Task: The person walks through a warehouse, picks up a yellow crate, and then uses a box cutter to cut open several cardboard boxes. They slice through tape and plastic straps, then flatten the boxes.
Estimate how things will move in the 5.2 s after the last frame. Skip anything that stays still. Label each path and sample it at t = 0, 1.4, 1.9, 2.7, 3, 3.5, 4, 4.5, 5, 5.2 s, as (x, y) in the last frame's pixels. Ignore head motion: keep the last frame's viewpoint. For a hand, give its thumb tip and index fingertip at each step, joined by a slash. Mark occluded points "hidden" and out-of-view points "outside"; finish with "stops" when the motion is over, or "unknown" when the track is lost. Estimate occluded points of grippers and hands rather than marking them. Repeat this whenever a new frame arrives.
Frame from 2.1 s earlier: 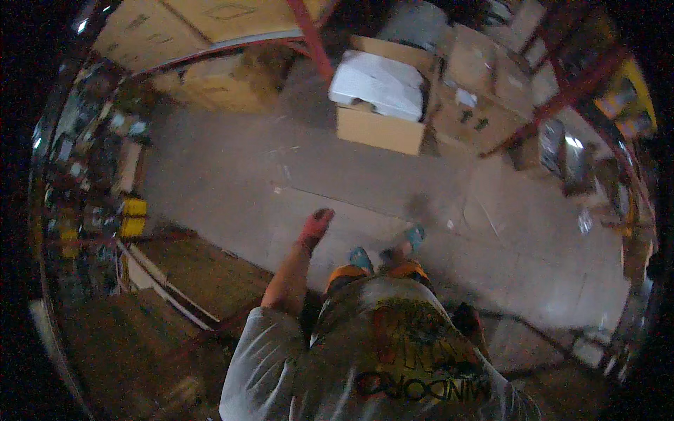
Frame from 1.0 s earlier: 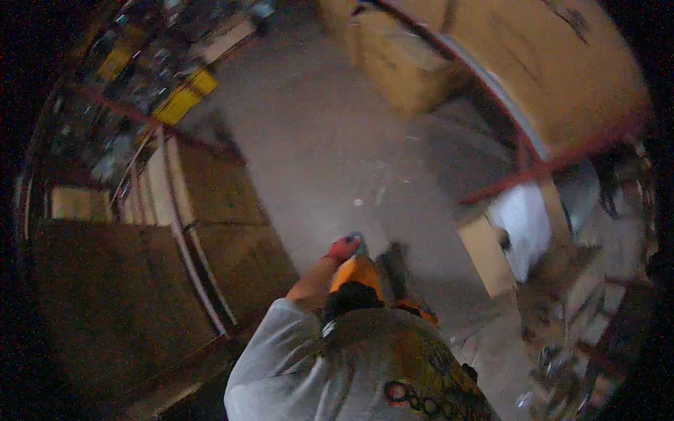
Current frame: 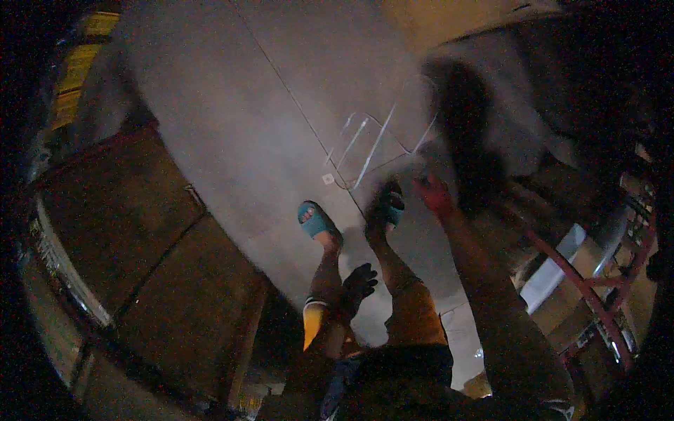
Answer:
white plastic strap: (374, 144) (374, 156) (255, 92) (158, 23) (132, 37) outside (105, 21) (85, 40) outside outside
left hand: (362, 269)/(367, 262) (376, 273)/(345, 225) (95, 78)/(128, 53) unknown
right hand: (416, 190)/(419, 185) (345, 174)/(325, 175) unknown

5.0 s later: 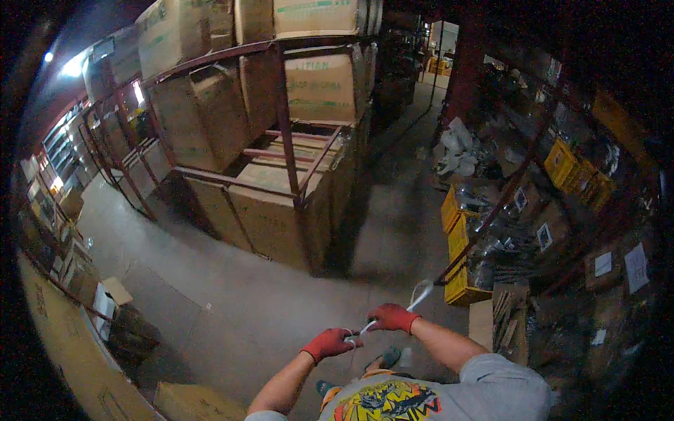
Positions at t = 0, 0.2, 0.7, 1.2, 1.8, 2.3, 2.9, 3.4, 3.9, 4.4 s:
white plastic strap: (364, 330) (332, 347) (357, 336) (373, 329) (391, 341) (433, 332) (255, 380) outside (218, 374) (228, 382)
left hand: (361, 346)/(355, 334) (341, 354)/(331, 345) (342, 317)/(361, 321) (385, 333)/(372, 324) (402, 348)/(386, 346) (456, 340)/(454, 334) (255, 373)/(261, 374) (254, 413)/(257, 414) (220, 366)/(221, 373) (221, 378)/(226, 384)
right hand: (369, 332)/(369, 322) (352, 350)/(350, 340) (382, 356)/(375, 349) (411, 327)/(405, 317) (431, 330)/(425, 324) (414, 342)/(408, 331) (403, 354)/(405, 344) (408, 371)/(412, 371) (379, 330)/(376, 329) (242, 223)/(249, 222)

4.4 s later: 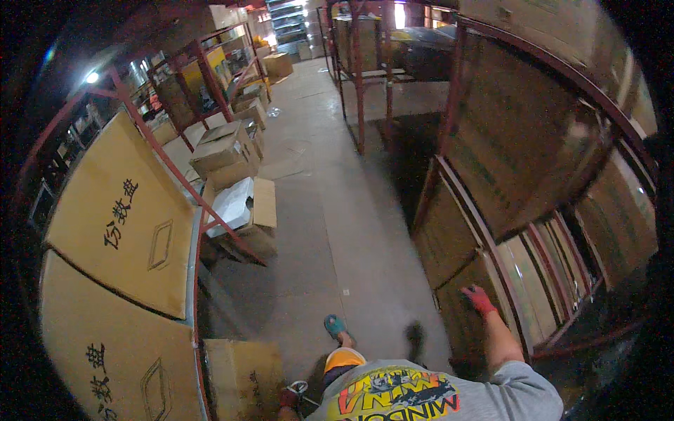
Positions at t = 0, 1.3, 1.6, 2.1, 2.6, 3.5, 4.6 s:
white plastic strap: (299, 392) (289, 254) (279, 198) (275, 173) (283, 150) (270, 115) (283, 97)
left hand: (297, 385)/(295, 390) (281, 219)/(279, 226) (274, 169)/(274, 172) (273, 148)/(269, 152) (280, 126)/(279, 131) (276, 97)/(274, 100) (283, 80)/(281, 83)
right hand: (463, 289)/(467, 287) (353, 127)/(356, 127) (357, 137)/(361, 139) (342, 114)/(343, 119) (318, 87)/(321, 90) (320, 80)/(321, 83) (327, 75)/(326, 77)

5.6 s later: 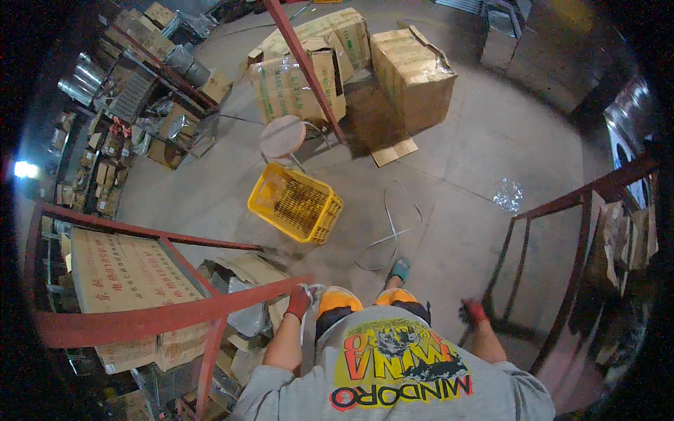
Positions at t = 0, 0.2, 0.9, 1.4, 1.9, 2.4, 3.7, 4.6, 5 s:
white plastic strap: (314, 294) (331, 267) (379, 158) (390, 179) (390, 179) (390, 179) hidden hidden hidden
yellow plastic crate: (295, 204) (295, 204) (295, 204) (295, 204) (298, 202) (308, 210) (386, 121) (475, 2) outside
left hand: (318, 292)/(312, 293) (334, 264)/(327, 265) (382, 163)/(374, 160) (350, 217)/(339, 217) (336, 216)/(324, 219) (315, 211)/(304, 217) (340, 138)/(337, 125) (504, 20)/(501, 18) outside
right hand: (461, 301)/(460, 302) (482, 251)/(479, 252) (486, 294)/(493, 283) (486, 206)/(484, 210) (515, 257)/(515, 263) (496, 235)/(496, 242) (447, 238)/(444, 227) (516, 68)/(506, 70) (479, 33)/(474, 42)

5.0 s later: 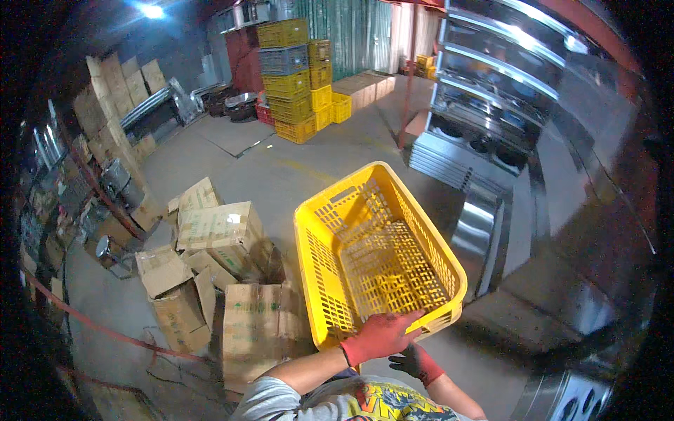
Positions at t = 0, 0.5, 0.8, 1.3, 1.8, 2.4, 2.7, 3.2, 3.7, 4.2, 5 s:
yellow plastic crate: (379, 258) (369, 177) (379, 133) (368, 100) (361, 54) (342, 24) (330, 24) (322, 28) (320, 31) (321, 32) hidden
left hand: (418, 333)/(420, 312) (407, 212)/(407, 204) (409, 165)/(409, 158) (392, 115)/(391, 114) (377, 69)/(378, 64) (353, 27)/(350, 26) (342, 19)/(338, 18) (331, 20)/(325, 19) (327, 21)/(320, 20) (325, 56)/(320, 52) (358, 147)/(361, 150)
right hand: (404, 337)/(394, 341) (406, 240)/(394, 238) (408, 189)/(399, 188) (394, 136)/(388, 136) (377, 79)/(372, 79) (349, 37)/(346, 35) (338, 32)/(335, 31) (329, 34)/(327, 32) (327, 36)/(321, 37) (337, 77)/(334, 77) (324, 114)/(323, 118)

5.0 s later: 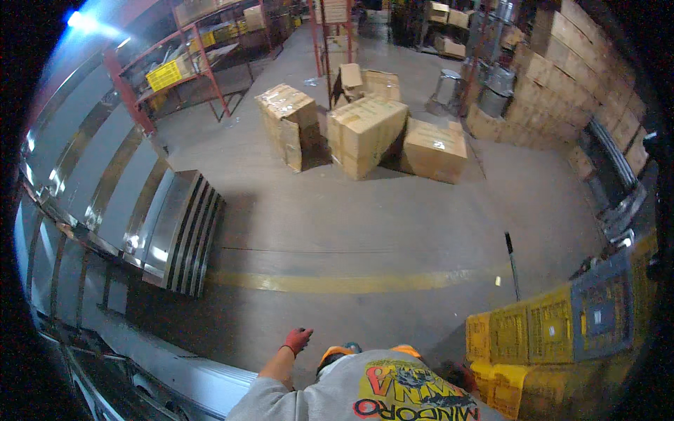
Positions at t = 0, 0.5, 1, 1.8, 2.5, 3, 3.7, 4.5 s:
left hand: (311, 330)/(310, 335) (271, 301)/(272, 309) (262, 266)/(261, 271) (205, 170)/(203, 177) (200, 111)/(200, 113) (223, 97)/(223, 100) (246, 56)/(245, 59) (252, 60)/(250, 63)
right hand: (453, 365)/(450, 363) (411, 256)/(411, 260) (310, 154)/(316, 156) (273, 121)/(278, 124) (263, 108)/(265, 113) (277, 71)/(280, 73) (282, 64)/(284, 68) (267, 42)/(268, 44)

